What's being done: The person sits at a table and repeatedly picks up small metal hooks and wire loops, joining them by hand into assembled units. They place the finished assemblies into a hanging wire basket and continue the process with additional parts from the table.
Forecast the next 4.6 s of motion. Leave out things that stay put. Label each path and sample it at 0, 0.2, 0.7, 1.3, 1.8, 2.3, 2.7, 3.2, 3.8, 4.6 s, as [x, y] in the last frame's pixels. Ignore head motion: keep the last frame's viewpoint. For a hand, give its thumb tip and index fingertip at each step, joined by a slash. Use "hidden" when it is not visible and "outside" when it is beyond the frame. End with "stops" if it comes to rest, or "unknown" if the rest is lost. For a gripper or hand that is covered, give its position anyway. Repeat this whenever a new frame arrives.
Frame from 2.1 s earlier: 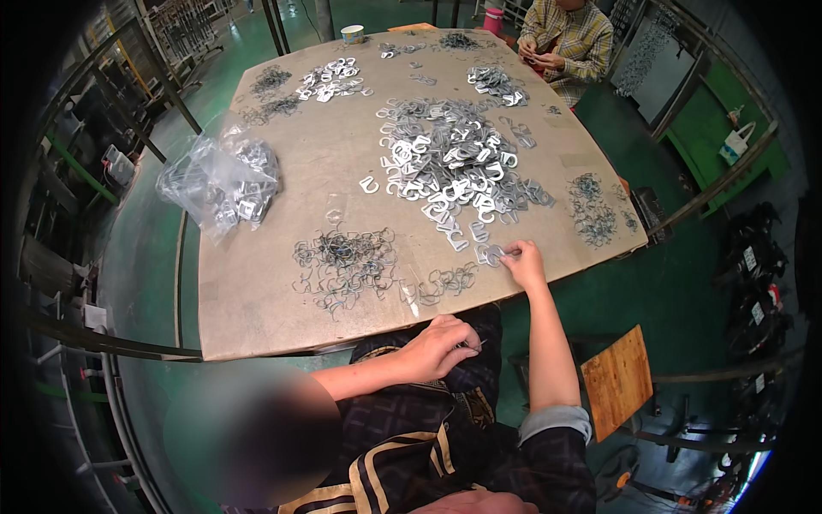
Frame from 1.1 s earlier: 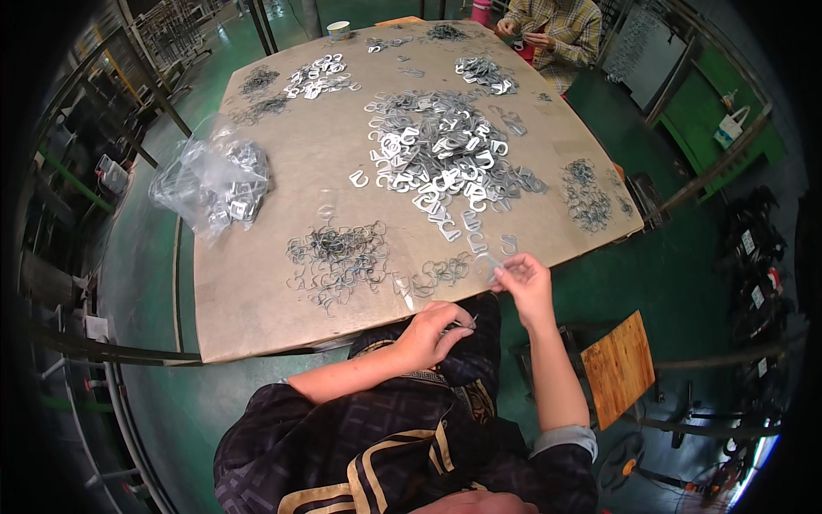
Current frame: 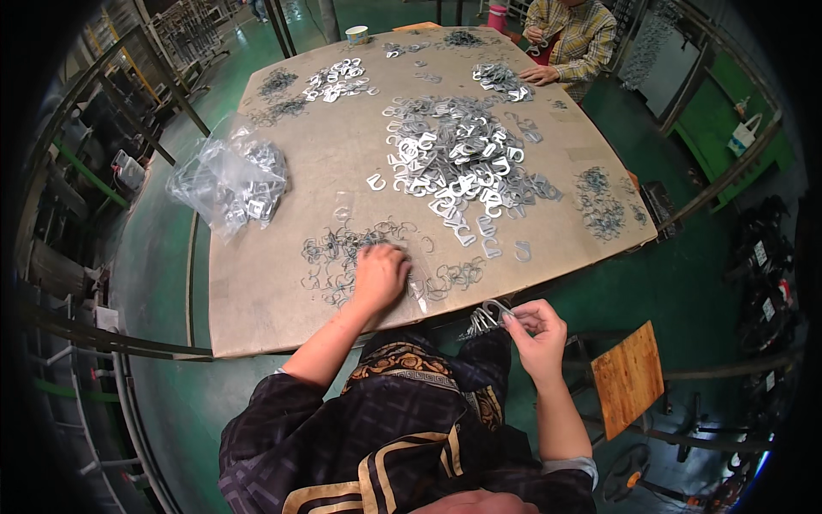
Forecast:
long chain of metal hooks and wire loops: [485, 319] [487, 318] [478, 319] [481, 318] [482, 324] [481, 334] [482, 338] [485, 319] [476, 313] [477, 315]
flat metal hook: [523, 251] [523, 251] [523, 251] [523, 251] [523, 251] [527, 250] [524, 268] [498, 285] hidden hidden
left hand: [408, 265]/[403, 255] [382, 242]/[380, 239] [426, 245]/[429, 240] [482, 316]/[478, 307] [484, 332]/[481, 326] [482, 343]/[481, 335] [482, 346]/[481, 340] [483, 328]/[479, 322] [396, 269]/[398, 265] [484, 311]/[481, 301]
right hand: [506, 315]/[511, 314] [505, 316]/[511, 314] [497, 317]/[503, 315] [492, 318]/[504, 299] [523, 268]/[533, 249] [521, 260]/[536, 247] [524, 262]/[527, 255] [504, 287]/[498, 292] [497, 305]/[497, 308] [490, 310]/[495, 308]

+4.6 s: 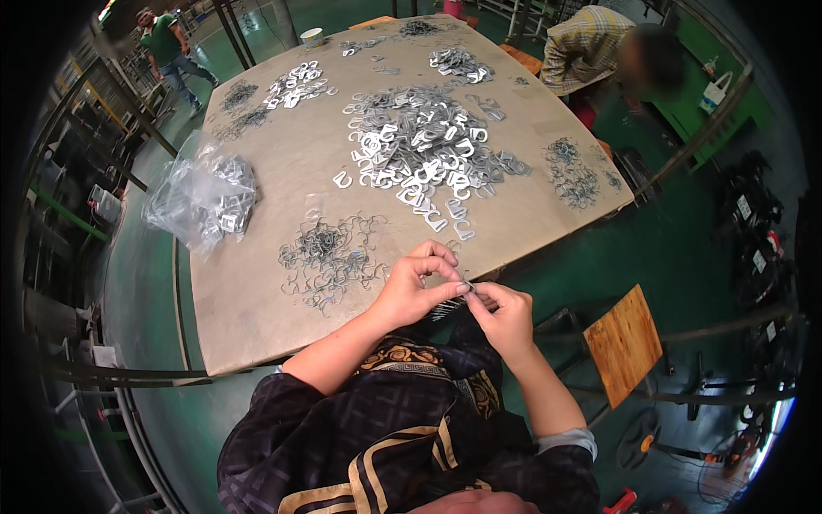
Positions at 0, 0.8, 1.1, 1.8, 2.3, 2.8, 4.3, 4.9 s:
long chain of metal hooks and wire loops: [455, 298] [490, 279] [605, 267] [675, 503] hidden hidden hidden hidden
left hand: [461, 293]/[457, 284] [437, 256]/[434, 250] [433, 270]/[433, 263] [431, 253]/[428, 248] [431, 252]/[428, 246] [430, 251]/[426, 246] [430, 259]/[429, 255] [424, 253]/[420, 248]
right hand: [468, 292]/[473, 289] [539, 260]/[547, 260] [774, 232]/[768, 220] unknown

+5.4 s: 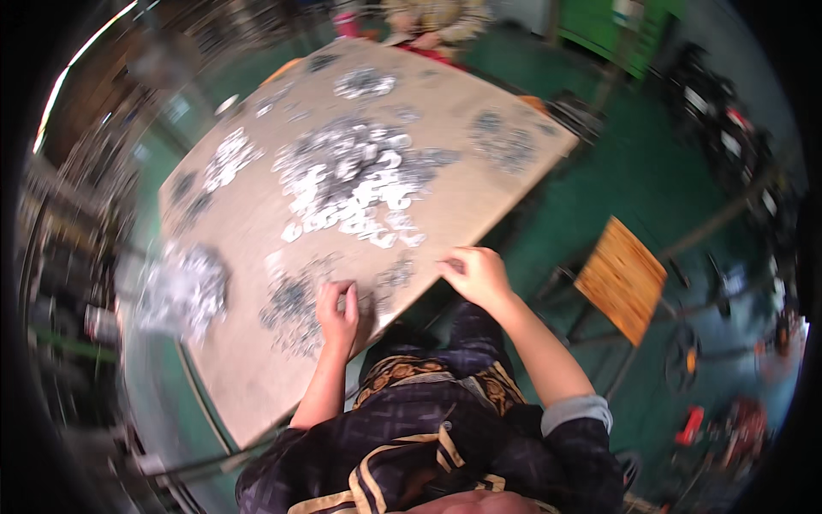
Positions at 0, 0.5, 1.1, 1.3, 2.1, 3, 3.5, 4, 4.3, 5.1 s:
short chain of metal hooks and wire loops: hidden hidden hidden [401, 254] [377, 290] [384, 282] [398, 246] [366, 265] [355, 271] [383, 275]
flat metal hook: hidden [385, 239] [385, 239] [385, 239] [393, 241] [379, 267] hidden hidden hidden hidden
flat metal hook: hidden [399, 219] [399, 219] [399, 219] [399, 219] [399, 219] [399, 219] [399, 219] [399, 219] [421, 205]
left hand: [352, 288]/[351, 286] [333, 260]/[334, 253] [369, 261]/[368, 258] [394, 270]/[391, 265] [378, 291]/[373, 289] [386, 287]/[383, 283] [327, 287]/[327, 280] [360, 277]/[352, 273] [357, 276]/[348, 274] [391, 275]/[383, 275]
right hand: [440, 267]/[443, 263] [421, 247]/[426, 233] [428, 246]/[422, 227] [413, 265]/[403, 239] [400, 247]/[400, 232] [385, 272]/[388, 266] [396, 248]/[401, 243] [376, 268]/[378, 261] [384, 260]/[385, 246] [424, 202]/[427, 204]

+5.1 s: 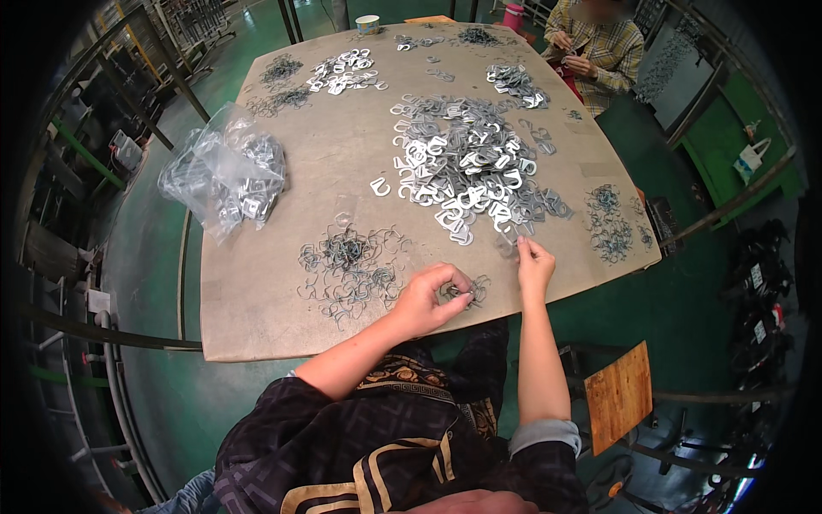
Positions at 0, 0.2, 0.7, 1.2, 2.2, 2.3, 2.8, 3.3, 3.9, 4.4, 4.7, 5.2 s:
short chain of metal hooks and wire loops: [460, 293] [466, 298] [467, 295] [511, 273] [512, 269] [513, 270] [480, 285] [450, 305] [453, 337] [483, 344] [484, 345] [475, 354]
flat metal hook: [511, 236] [507, 240] [478, 275] hidden hidden hidden hidden hidden hidden hidden hidden hidden
flat metal hook: hidden hidden [503, 250] [503, 250] [503, 250] [503, 250] [503, 250] [499, 247] [513, 275] [493, 326] [489, 332] hidden
left hand: [467, 297]/[460, 293] [472, 296]/[467, 291] [470, 301]/[468, 291] [405, 254]/[411, 233] [436, 271]/[434, 268] [438, 269]/[438, 267] [477, 280]/[473, 273] [457, 309]/[451, 306] [465, 343]/[460, 341] [479, 358]/[480, 352] [479, 363]/[479, 360] [452, 330]/[455, 325]
right hand: [518, 237]/[518, 238] [518, 240]/[512, 241] [493, 275]/[490, 277] [533, 270]/[528, 270] [521, 274]/[526, 263] [521, 274]/[526, 264] [489, 287]/[491, 277] [495, 254]/[511, 239] [512, 274]/[510, 269] [498, 330]/[495, 336] [491, 343]/[488, 336] [489, 353]/[486, 348]

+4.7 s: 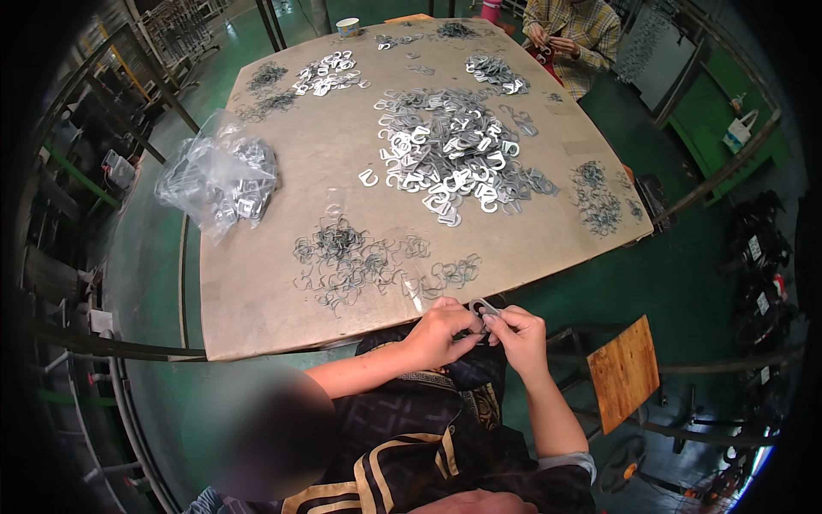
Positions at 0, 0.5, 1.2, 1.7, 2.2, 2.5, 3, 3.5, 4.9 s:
short chain of metal hooks and wire loops: [479, 320] [471, 330] [474, 325] [469, 329] [468, 324] [462, 327] [467, 320] [471, 322] [460, 327]
left hand: [475, 339]/[475, 335] [447, 309]/[450, 304] [419, 251]/[423, 239] [420, 247]/[422, 244] [407, 232]/[405, 231] [430, 251]/[425, 247] [456, 320]/[455, 312] [465, 327]/[460, 320] [471, 337]/[467, 328]
right hand: [486, 318]/[483, 311] [485, 328]/[482, 324] [484, 328]/[482, 323] [477, 329]/[475, 323] [474, 327]/[473, 322] [473, 328]/[471, 323] [471, 326]/[472, 319] [471, 328]/[470, 318] [488, 304]/[482, 292]

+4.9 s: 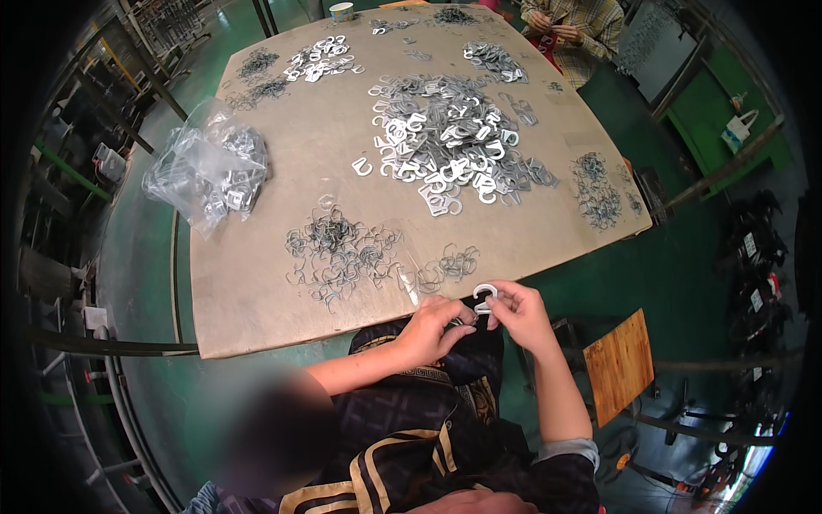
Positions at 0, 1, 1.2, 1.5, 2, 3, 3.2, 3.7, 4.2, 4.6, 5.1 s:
short chain of metal hooks and wire loops: [459, 323] [482, 317] [474, 320] [475, 322] [477, 321] [469, 324] stops
left hand: [469, 333]/[465, 325] [388, 247]/[391, 236] [417, 256]/[422, 250] [396, 240]/[400, 236] [421, 240]/[418, 240] [356, 254]/[362, 243] [369, 263]/[373, 255] [382, 254]/[378, 251] [407, 249]/[409, 242] [426, 245]/[426, 241] [427, 258]/[423, 256]
right hand: [487, 299]/[481, 286] [488, 325]/[488, 308] [487, 324]/[485, 307] [488, 326]/[486, 310] [488, 325]/[486, 305] [483, 327]/[478, 310] [480, 329]/[476, 311] stops

